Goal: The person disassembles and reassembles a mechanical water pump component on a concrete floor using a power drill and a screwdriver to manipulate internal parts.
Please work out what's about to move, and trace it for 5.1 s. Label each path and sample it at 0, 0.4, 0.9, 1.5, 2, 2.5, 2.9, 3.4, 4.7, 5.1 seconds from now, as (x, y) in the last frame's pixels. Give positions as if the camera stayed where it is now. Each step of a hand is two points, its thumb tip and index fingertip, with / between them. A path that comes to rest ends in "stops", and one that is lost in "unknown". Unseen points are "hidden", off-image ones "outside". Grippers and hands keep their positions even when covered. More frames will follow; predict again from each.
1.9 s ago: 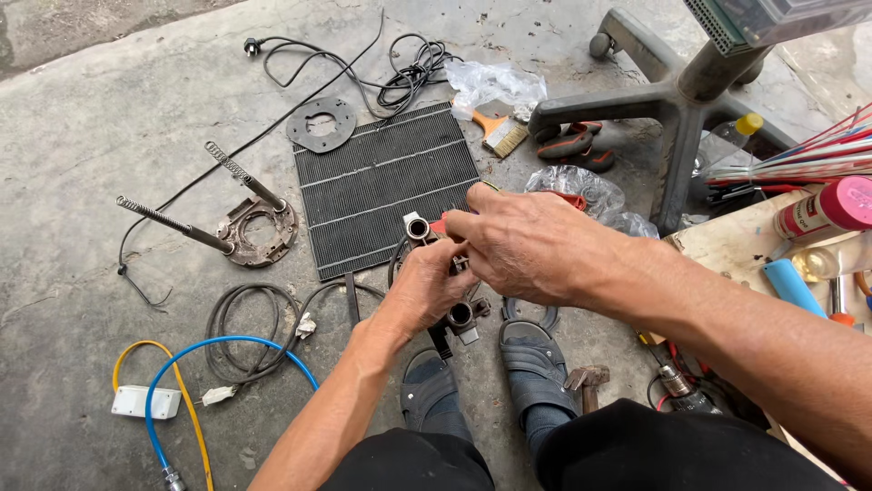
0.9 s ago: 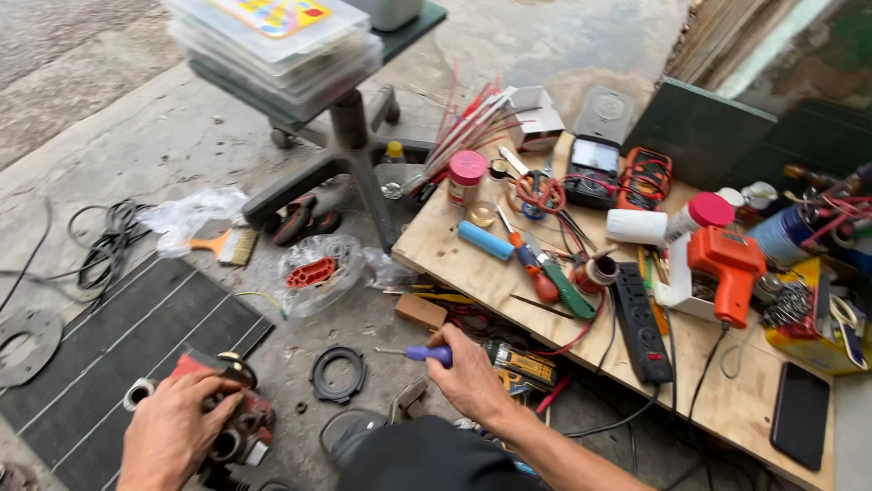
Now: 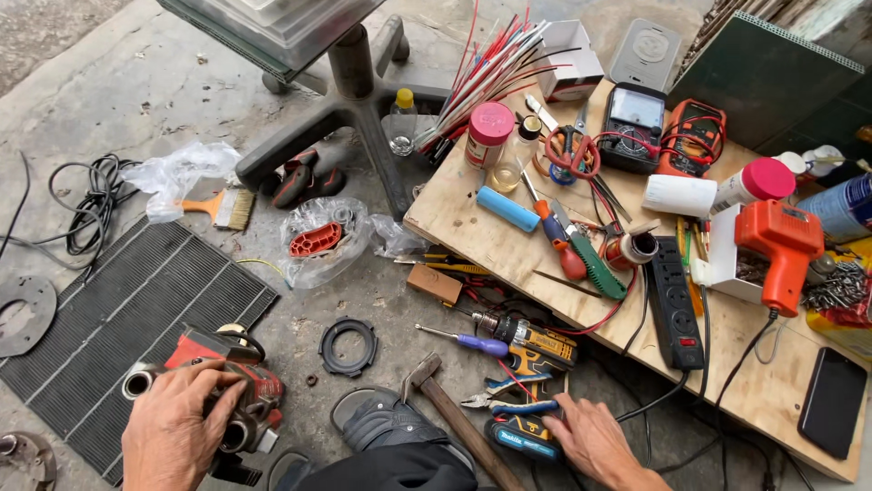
red and metal pump motor body: (218, 396) (216, 398) (213, 394) (217, 398) (211, 397) (198, 398) (186, 408) (181, 400) (190, 403) (177, 422)
yellow and black cordless drill: (531, 363) (533, 363) (526, 373) (566, 396) (785, 386) (667, 307) (416, 290) (382, 301) (331, 246) (311, 233)
blue and yellow handled pliers: (507, 398) (492, 377) (489, 375) (483, 371) stops
red and black test lead wire: (594, 325) (594, 325) (588, 330) (538, 381) (609, 387) (591, 393) hidden hidden hidden hidden
left hand: (240, 387)/(230, 382) (238, 385)/(225, 387) (238, 382)/(227, 383) (241, 383)/(229, 378) (241, 384)/(223, 390) (251, 386)/(224, 395) (249, 386)/(219, 390) (249, 385)/(220, 385) (242, 392)/(232, 387) (228, 357)/(219, 325)
right hand: (546, 421)/(557, 413) (545, 339)/(544, 349) (515, 356)/(529, 323) (575, 398)/(598, 382) (752, 354)/(805, 328) (692, 247)/(706, 250) (400, 286)/(425, 264) (340, 294)/(359, 264) (309, 222)/(279, 244) (286, 210)/(255, 238)

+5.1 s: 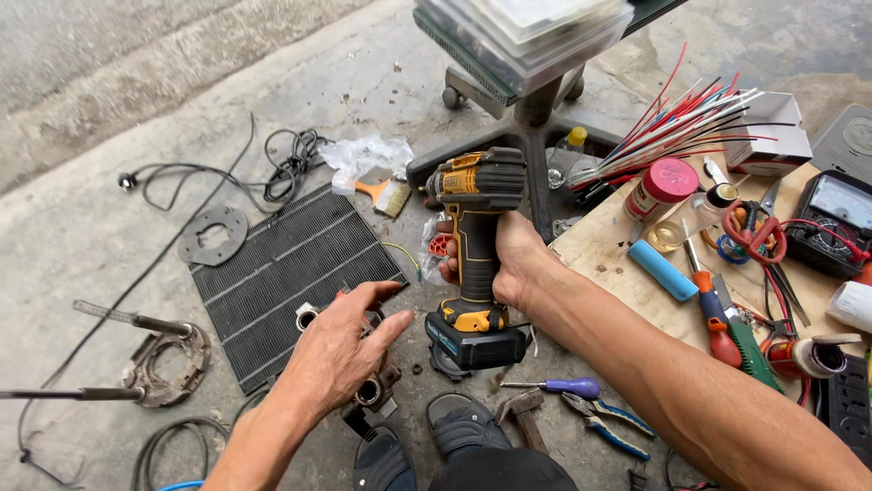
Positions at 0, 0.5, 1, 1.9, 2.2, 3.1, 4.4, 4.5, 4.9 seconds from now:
yellow and black cordless drill: (477, 235) (500, 236) (510, 269) (523, 293) (536, 296) (538, 305) (483, 333) (484, 334) (491, 330)
short whitish wire scrap: (501, 364) (501, 364) (506, 359) (496, 383) (513, 392) (508, 388) (477, 406) stops
left hand: (406, 320)/(397, 290) (505, 433)/(499, 421) (512, 381)/(500, 361) (477, 388)/(480, 383) (493, 402)/(498, 396) (517, 401)/(501, 392) (484, 413)/(486, 415) (487, 415)/(490, 419) (491, 416)/(494, 418)
right hand: (471, 210)/(439, 226) (502, 215)/(470, 221) (519, 252)/(495, 248) (557, 274)/(530, 268) (555, 273)/(523, 267) (556, 282)/(528, 276) (477, 334)/(476, 312) (473, 343)/(474, 322) (477, 343)/(481, 317)

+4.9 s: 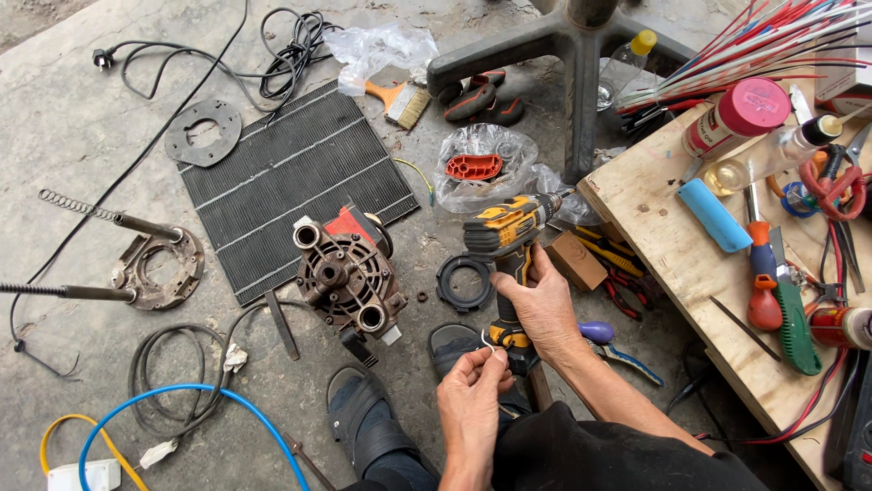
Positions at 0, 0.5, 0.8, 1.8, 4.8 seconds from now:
short whitish wire scrap: (488, 342) (496, 366) (497, 328) (501, 336) hidden
left hand: (500, 352)/(501, 353) (498, 330)/(509, 348) (497, 316)/(501, 315) (515, 341)/(505, 352) unknown
right hand: (494, 275)/(500, 247) (493, 280)/(509, 248) (492, 279)/(533, 243) (611, 303)/(630, 283) outside

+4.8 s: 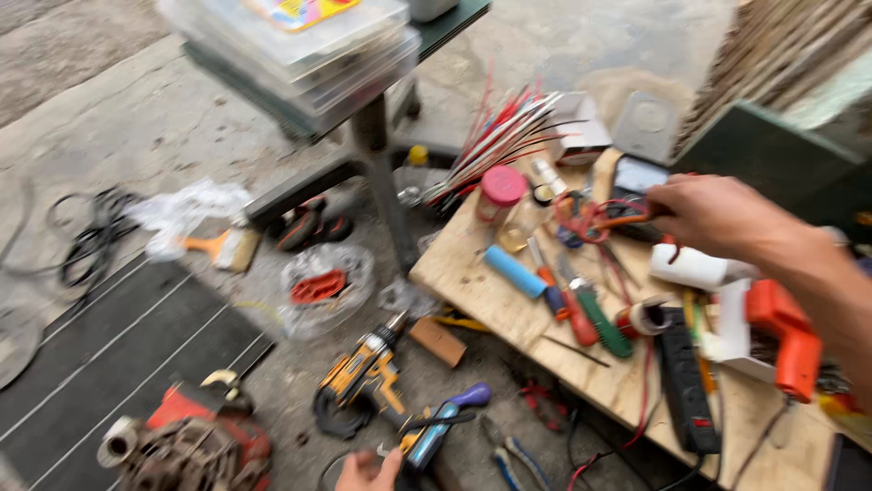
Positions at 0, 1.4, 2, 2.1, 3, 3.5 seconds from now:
orange-handled wire cutters: (647, 215) (381, 374) (444, 419) (441, 420) (437, 432) (414, 386)
short whitish wire scrap: hidden (382, 471) (396, 447) (397, 446) (403, 441) (352, 463)
right hand: (657, 223)/(654, 221) (384, 392)/(373, 386) (417, 429)/(457, 435) (416, 430)/(457, 436) (433, 429)/(439, 441) (406, 420)/(424, 422)

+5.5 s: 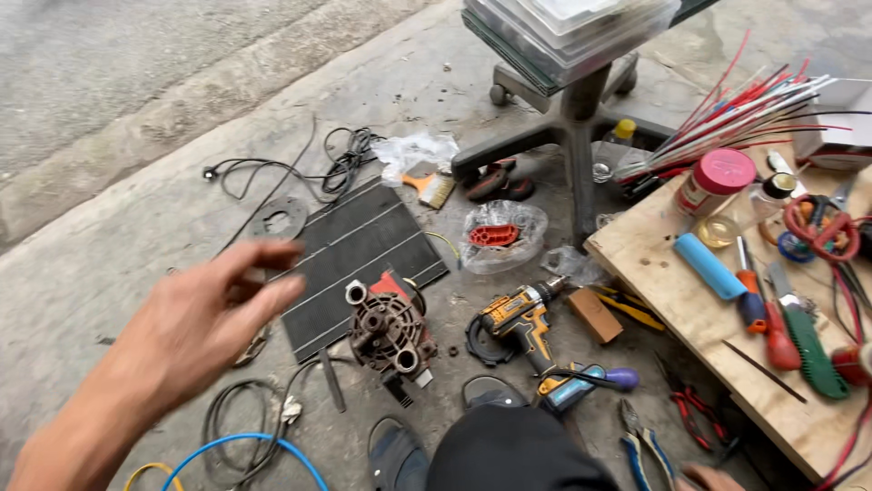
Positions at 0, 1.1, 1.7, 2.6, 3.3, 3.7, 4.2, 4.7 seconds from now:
yellow and black cordless drill: (530, 334) (640, 277) (497, 239) (471, 237) (472, 240) (447, 260) (398, 226) (400, 210)
left hand: (298, 294)/(307, 260) (398, 360)/(330, 325) (428, 364)/(346, 320) (429, 367)/(350, 324) (429, 367)/(350, 323) (428, 366)/(349, 324) (430, 366)/(349, 323) (432, 368)/(357, 326)
right hand: (666, 460)/(665, 454) (619, 310)/(632, 334) (485, 274)/(493, 283) (467, 283)/(458, 261) (469, 288)/(460, 262) (456, 297)/(442, 271) (412, 271)/(406, 261) (417, 265)/(417, 259)

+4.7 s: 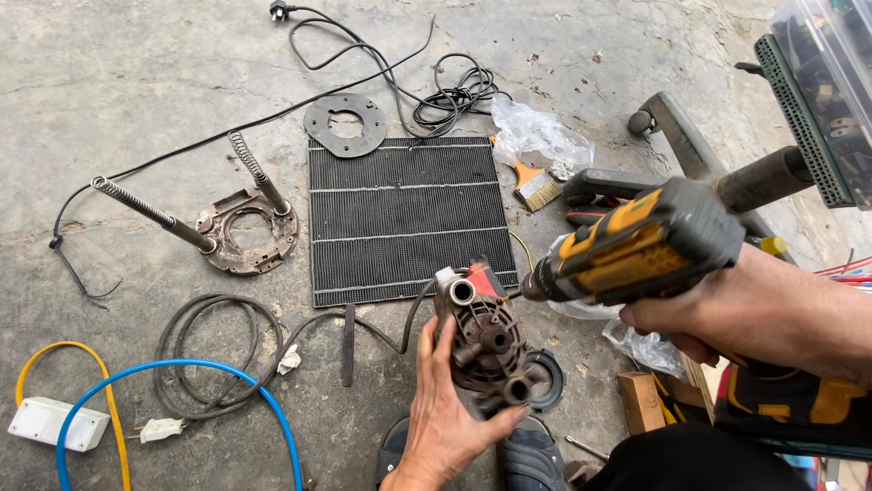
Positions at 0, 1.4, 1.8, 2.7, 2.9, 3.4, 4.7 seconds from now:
yellow and black cordless drill: (647, 252) (642, 265) (641, 267) (637, 273) (640, 277) (646, 280) (582, 316)
left hand: (526, 420)/(454, 324) (500, 429)/(451, 313) (494, 432)/(446, 314) (495, 431)/(449, 316) (494, 430)/(449, 316) (497, 431)/(447, 314) (503, 428)/(445, 325)
right hand: (634, 332)/(624, 318) (631, 333)/(623, 322) (626, 340)/(602, 302) (627, 348)/(592, 295) (630, 347)/(604, 314) (634, 351)/(611, 321) (568, 390)/(543, 358)

